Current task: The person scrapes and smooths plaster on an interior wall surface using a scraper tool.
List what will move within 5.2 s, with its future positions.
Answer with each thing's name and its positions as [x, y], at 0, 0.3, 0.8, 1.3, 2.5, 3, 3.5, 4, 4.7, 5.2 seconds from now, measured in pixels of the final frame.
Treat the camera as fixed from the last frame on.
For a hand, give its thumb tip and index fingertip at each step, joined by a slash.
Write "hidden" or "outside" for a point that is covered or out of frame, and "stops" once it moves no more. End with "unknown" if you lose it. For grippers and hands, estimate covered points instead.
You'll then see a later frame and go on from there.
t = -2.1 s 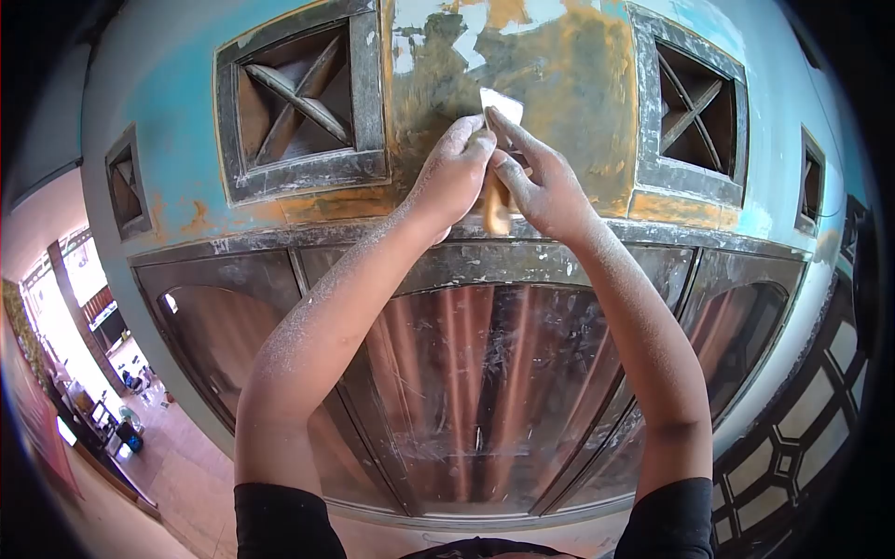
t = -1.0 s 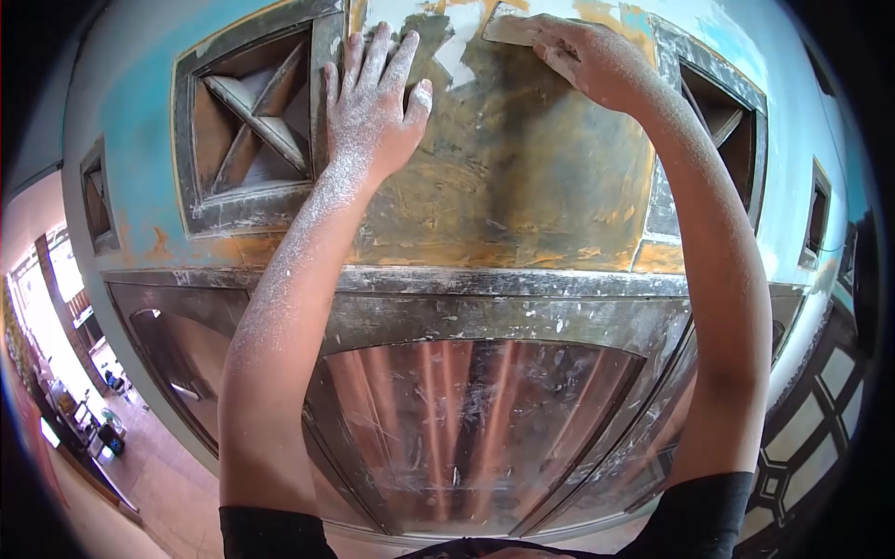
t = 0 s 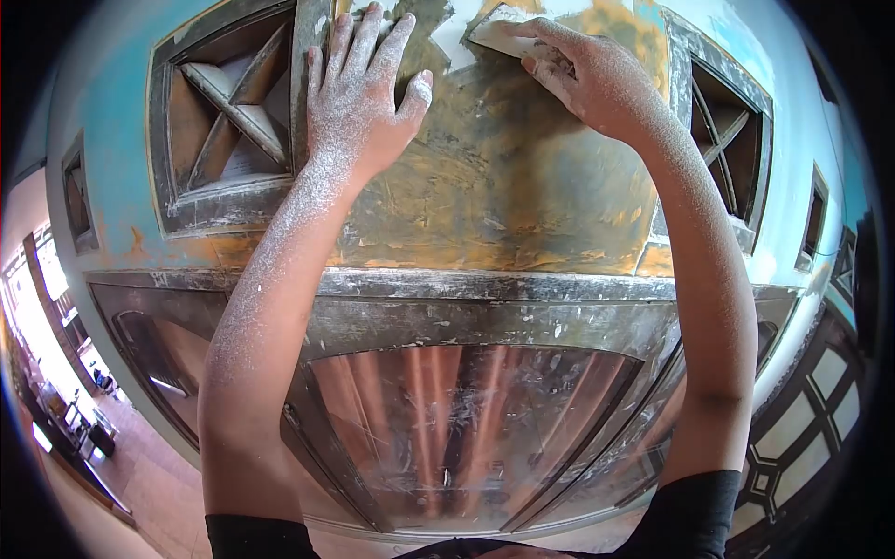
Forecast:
metal scraper with yellow handle: [527, 43] [529, 40] [522, 37] [503, 30] [533, 21] [521, 14] [512, 7] [503, 6] [499, 7] [527, 23]
right hand: [531, 64]/[512, 32] [528, 59]/[509, 26] [527, 57]/[516, 33] [510, 46]/[491, 18] [542, 37]/[516, 6] [546, 30]/[526, 8] [535, 22]/[513, 3] [530, 19]/outside [523, 16]/outside [543, 32]/[528, 11]

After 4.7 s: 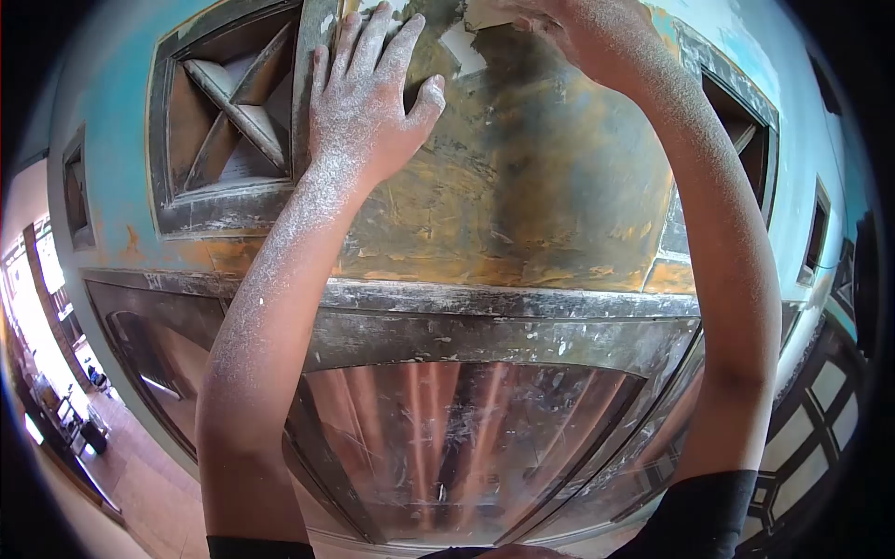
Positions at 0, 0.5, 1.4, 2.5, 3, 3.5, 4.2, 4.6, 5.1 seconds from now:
metal scraper with yellow handle: [512, 11] [540, 28] [515, 19] [522, 30] [541, 26] [666, 57] [659, 43] [650, 44] [665, 122]
right hand: [536, 21]/outside [557, 39]/[541, 17] [537, 30]/[527, 7] [537, 41]/[528, 19] [555, 45]/[538, 19] [670, 73]/[653, 33] [668, 56]/[651, 47] [651, 41]/[651, 51] [649, 48]/[642, 52]

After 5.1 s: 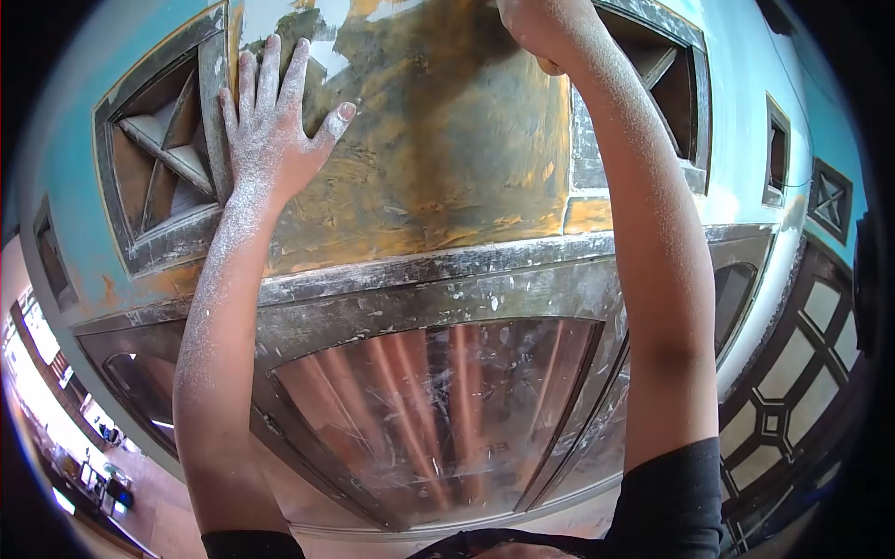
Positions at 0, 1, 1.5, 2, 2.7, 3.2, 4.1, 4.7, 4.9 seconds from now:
metal scraper with yellow handle: [547, 61] [537, 54] [535, 53] [530, 58] [529, 54] [524, 55] [473, 40] [456, 52] [444, 52]
right hand: outside/[510, 1] outside outside outside outside outside [468, 43]/[471, 26] [444, 60]/[444, 35] [433, 56]/[426, 36]

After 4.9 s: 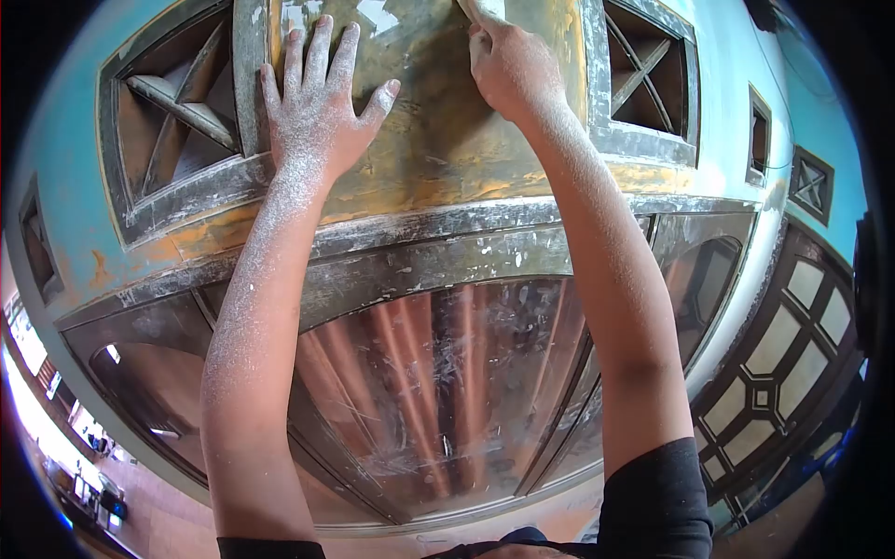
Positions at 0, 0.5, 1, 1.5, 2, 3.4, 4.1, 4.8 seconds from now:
metal scraper with yellow handle: [484, 24] [475, 27] [459, 28] [451, 25] [458, 145] outside outside outside
right hand: [477, 25]/[466, 9] [472, 31]/[469, 16] [454, 38]/[448, 23] [443, 40]/[428, 8] [439, 144]/[464, 99] [511, 64]/[519, 23] [515, 67]/[521, 26] [515, 72]/[523, 30]

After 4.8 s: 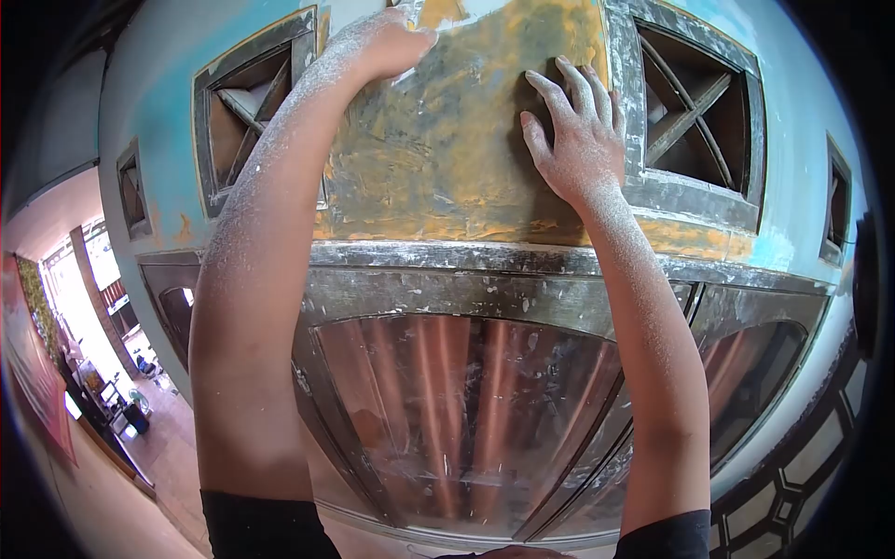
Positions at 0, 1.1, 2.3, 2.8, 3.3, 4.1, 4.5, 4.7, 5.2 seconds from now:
metal scraper with yellow handle: [410, 20] [418, 13] [390, 35] [372, 40] [355, 45] [349, 47] [353, 49] [354, 46] [347, 50]
left hand: [420, 36]/[393, 17] [417, 30]/[382, 20] [407, 55]/[374, 18] unknown

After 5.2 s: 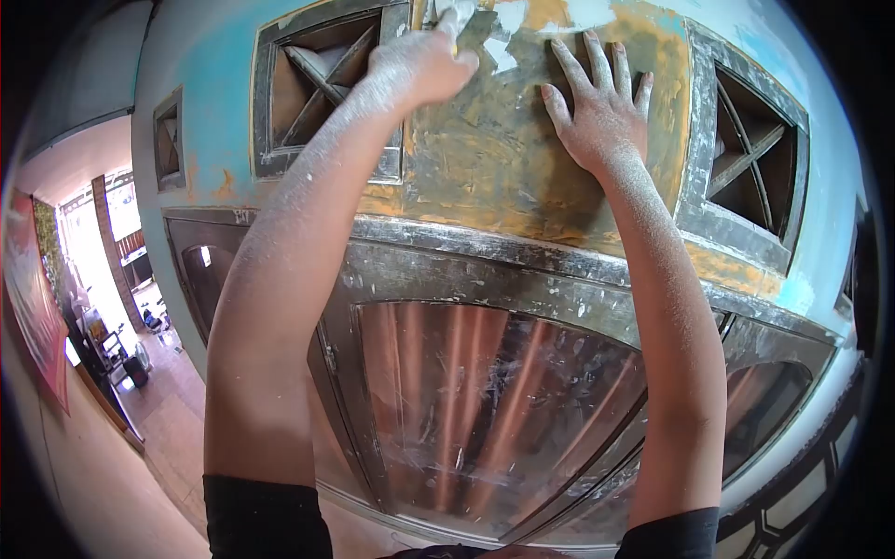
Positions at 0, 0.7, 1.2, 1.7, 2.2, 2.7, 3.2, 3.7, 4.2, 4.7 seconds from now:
metal scraper with yellow handle: [449, 29] [434, 20] [371, 15] [427, 51] [440, 57] [426, 46] [438, 55] [433, 22] [424, 19] [420, 31]
left hand: [470, 60]/[446, 14] [446, 42]/[422, 6] [370, 46]/outside [414, 93]/[414, 45] [444, 117]/[438, 46] [433, 92]/[417, 36] [450, 96]/[430, 64] [440, 45]/[424, 11] [423, 27]/[406, 9] outside

